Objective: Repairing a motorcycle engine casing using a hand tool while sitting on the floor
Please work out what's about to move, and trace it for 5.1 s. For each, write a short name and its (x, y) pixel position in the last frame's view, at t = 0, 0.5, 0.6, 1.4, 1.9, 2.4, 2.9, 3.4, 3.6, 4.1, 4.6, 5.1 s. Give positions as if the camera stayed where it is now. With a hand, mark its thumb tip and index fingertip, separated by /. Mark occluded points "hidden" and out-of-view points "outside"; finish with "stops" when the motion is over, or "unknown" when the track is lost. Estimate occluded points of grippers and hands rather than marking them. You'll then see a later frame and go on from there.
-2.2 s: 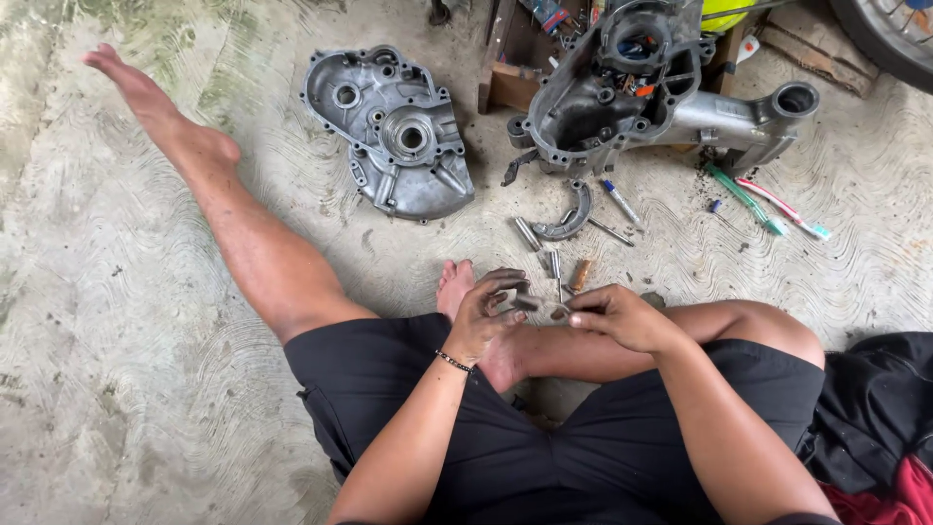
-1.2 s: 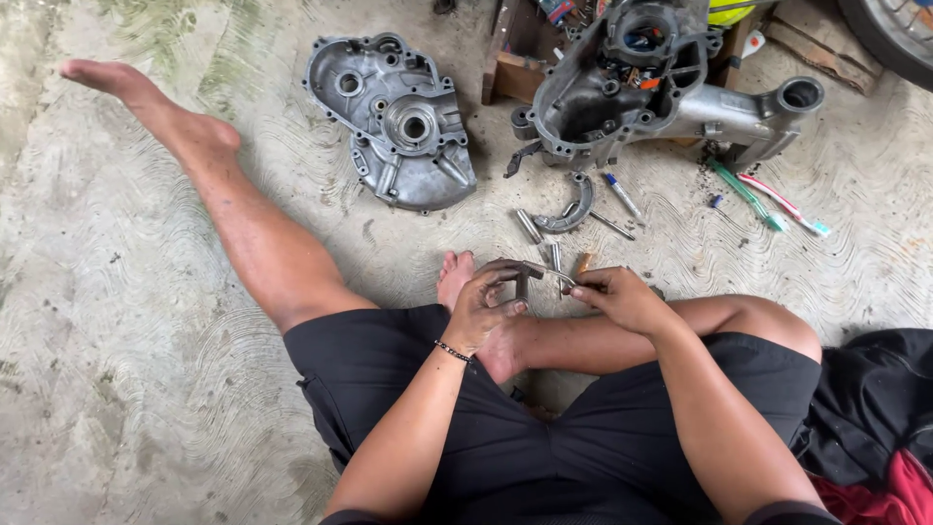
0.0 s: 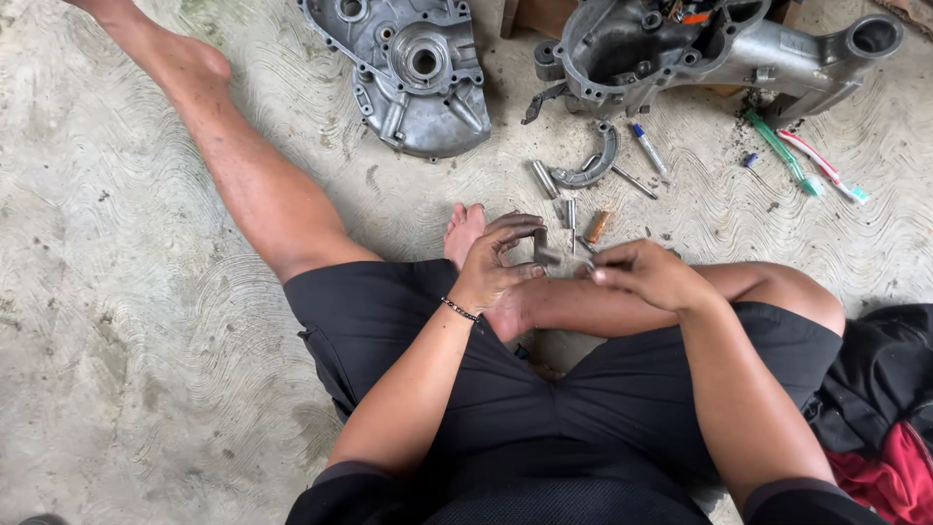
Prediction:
dark cylindrical metal pin: (539, 246) (541, 251) (543, 248) (545, 252) (546, 254) (544, 250) (544, 251) (545, 252) (546, 255) (530, 233) (515, 226) (517, 224)
dirty red-handled toothbrush: (586, 267) (589, 247) (586, 270) (590, 269) (593, 252) (596, 267) (593, 239) (594, 255) (593, 260) (574, 258) (558, 262) (560, 253)
left hand: (550, 272)/(541, 228) (547, 270)/(538, 230) (551, 277)/(545, 232) (556, 278)/(548, 239) (555, 278)/(548, 235) (554, 278)/(544, 233) (553, 278)/(541, 233) (554, 280)/(546, 233) (556, 279)/(549, 235) (524, 246)/(525, 221) (509, 231)/(524, 226) (501, 225)/(525, 215)
right hand: (582, 278)/(579, 275) (587, 259)/(589, 251) (589, 280)/(585, 275) (589, 276)/(585, 272) (599, 263)/(596, 259) (597, 275)/(594, 271) (596, 252)/(596, 243) (598, 271)/(594, 262) (595, 271)/(590, 263) (579, 277)/(571, 278) (548, 278)/(555, 278) (549, 277)/(555, 275)

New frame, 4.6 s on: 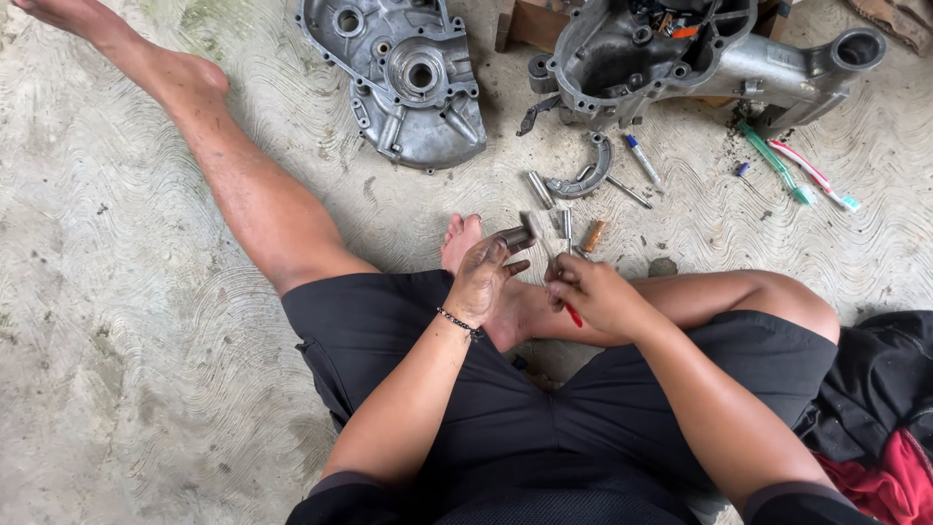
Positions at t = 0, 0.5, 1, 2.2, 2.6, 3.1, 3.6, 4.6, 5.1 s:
dark cylindrical metal pin: (512, 236) (513, 234) (510, 233) (551, 275) (517, 247) stops
dirty red-handled toothbrush: (554, 271) (556, 262) (543, 281) (573, 270) (567, 265) (553, 270) (555, 266) (554, 272) (553, 274)
left hand: (505, 241)/(520, 236) (498, 235)/(521, 225) (496, 239)/(518, 226) (563, 304)/(549, 253) (528, 269)/(520, 227) (513, 266)/(519, 228) (513, 259)/(509, 225) (520, 265)/(515, 229) (517, 266)/(513, 230)
right hand: (545, 287)/(551, 287) (545, 286)/(551, 284) (526, 298)/(518, 299) (549, 265)/(562, 282) (571, 259)/(551, 273) (549, 273)/(547, 268) (547, 276)/(552, 271) (546, 286)/(553, 289) (543, 288)/(544, 285)

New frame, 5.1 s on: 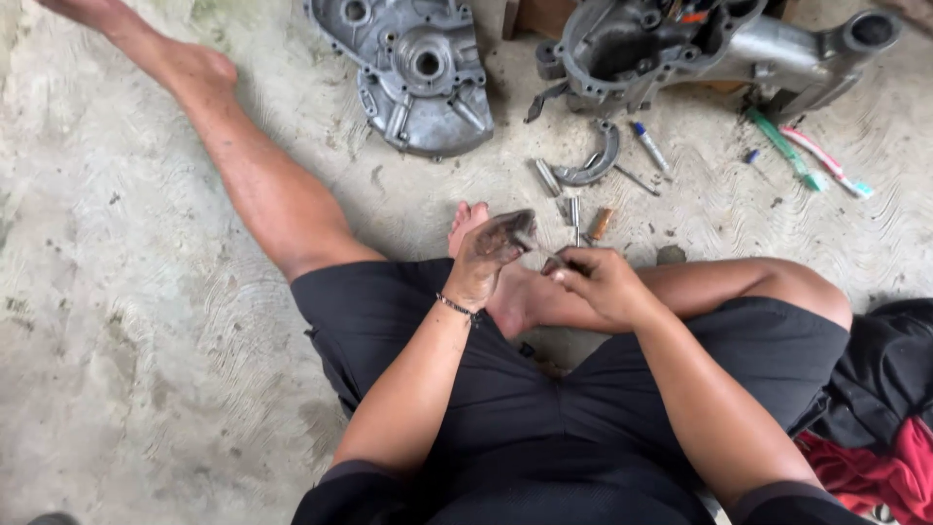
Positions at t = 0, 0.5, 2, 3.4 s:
dark cylindrical metal pin: (522, 230) (525, 231) (541, 247) (525, 232)
left hand: (526, 251)/(522, 215) (527, 248)/(525, 216) (555, 271)/(540, 222) (527, 254)/(532, 219)
right hand: (551, 274)/(552, 271) (559, 272)/(559, 276) (569, 255)/(574, 255) (563, 263)/(563, 271)

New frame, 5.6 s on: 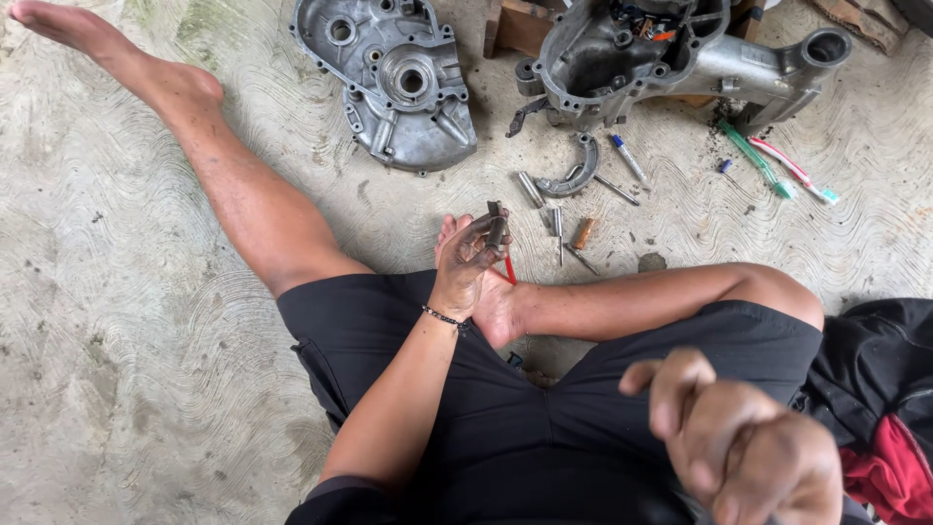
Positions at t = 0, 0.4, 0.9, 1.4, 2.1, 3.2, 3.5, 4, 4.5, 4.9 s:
dark cylindrical metal pin: (496, 232) (486, 229) (491, 232) (491, 225) (479, 218) (518, 235) (515, 233) (516, 255) (532, 244) (541, 265)
dirty red-handled toothbrush: (506, 254) (501, 247) (507, 247) (513, 236) (499, 238) (573, 230) (564, 260) (582, 219) (581, 245) (586, 273)
left hand: (499, 249)/(499, 221) (483, 249)/(483, 218) (492, 249)/(497, 220) (485, 245)/(491, 213) (484, 240)/(485, 207) (524, 262)/(524, 213) (523, 261)/(522, 214) (528, 259)/(524, 248) (531, 245)/(538, 239) (537, 261)/(547, 263)
right hand: (762, 521)/(730, 523) (839, 494)/outside outside unknown

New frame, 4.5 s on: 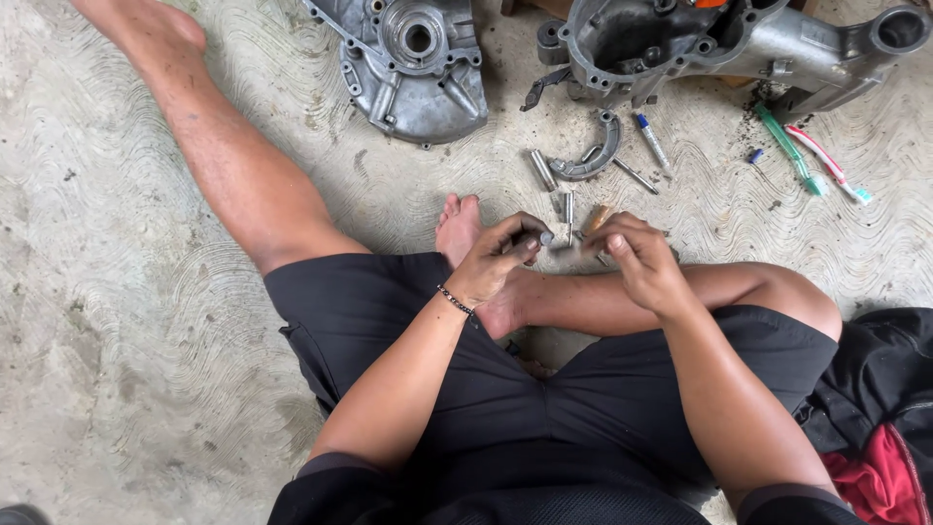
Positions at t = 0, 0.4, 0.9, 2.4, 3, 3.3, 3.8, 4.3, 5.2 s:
dark cylindrical metal pin: (541, 239) (549, 262) (554, 279) (535, 261) (515, 232) (519, 235) (522, 231) (515, 229) (514, 230)
dirty red-handled toothbrush: (595, 246) (597, 274) (615, 257) (593, 236) (562, 192) (568, 197) (571, 196) (560, 188) (560, 182)
small orange-brown cylinder: (595, 219) (595, 219) (595, 219) (595, 219) (596, 203) (594, 188) stops
left hand: (541, 240)/(549, 234) (546, 259)/(556, 260) (554, 268)/(561, 271) (556, 276)/(542, 278) (538, 243)/(522, 253) (541, 250)/(523, 258) (545, 244)/(527, 253) (538, 239)/(520, 251) (536, 241)/(521, 252)
right hand: (612, 232)/(587, 244) (606, 231)/(612, 256) (619, 218)/(638, 245) (615, 197)/(631, 194) (605, 251)/(638, 254) (594, 274)/(629, 265) (578, 257)/(600, 273) (579, 316)/(587, 305) (500, 338)/(539, 298)

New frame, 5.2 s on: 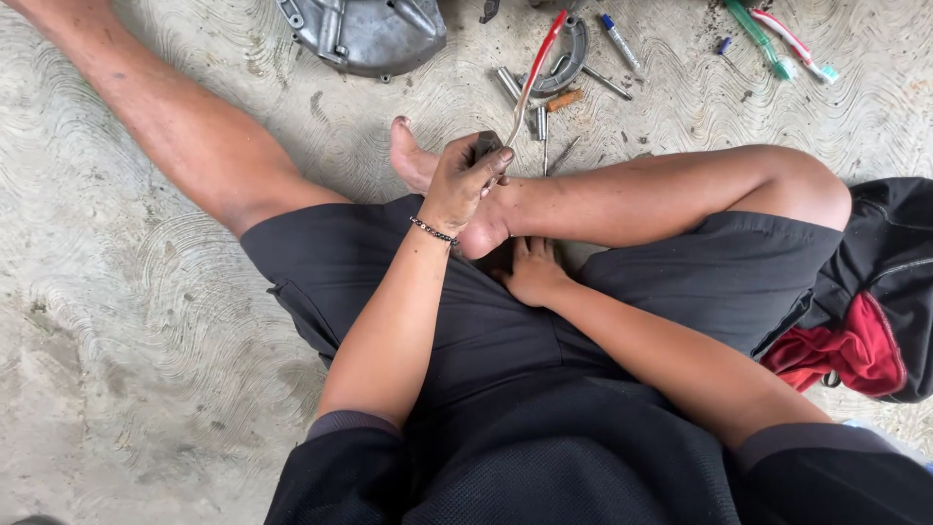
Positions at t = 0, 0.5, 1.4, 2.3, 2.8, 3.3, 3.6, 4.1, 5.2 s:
dark cylindrical metal pin: (487, 146) (478, 145) (483, 140) (471, 141) (459, 140) (464, 147) (470, 147) (490, 175) (517, 160)
dirty red-handled toothbrush: (528, 85) (514, 87) (518, 83) (504, 84) (486, 83) (492, 80) (500, 82) (533, 163) (564, 136)
left hand: (511, 153)/(497, 168) (504, 149)/(492, 163) (507, 148)/(493, 163) (493, 147)/(463, 166) (484, 140)/(476, 158) (489, 149)/(480, 163) (494, 151)/(485, 165) (496, 156)/(503, 169) (526, 173)/(525, 159)
right hand: (489, 271)/(521, 226) (506, 285)/(532, 238) (518, 284)/(529, 249) (633, 186)/(643, 103) (541, 255)/(546, 200) (526, 270)/(529, 219) (579, 238)/(591, 179) (544, 170)/(540, 154) (570, 130)/(571, 155)

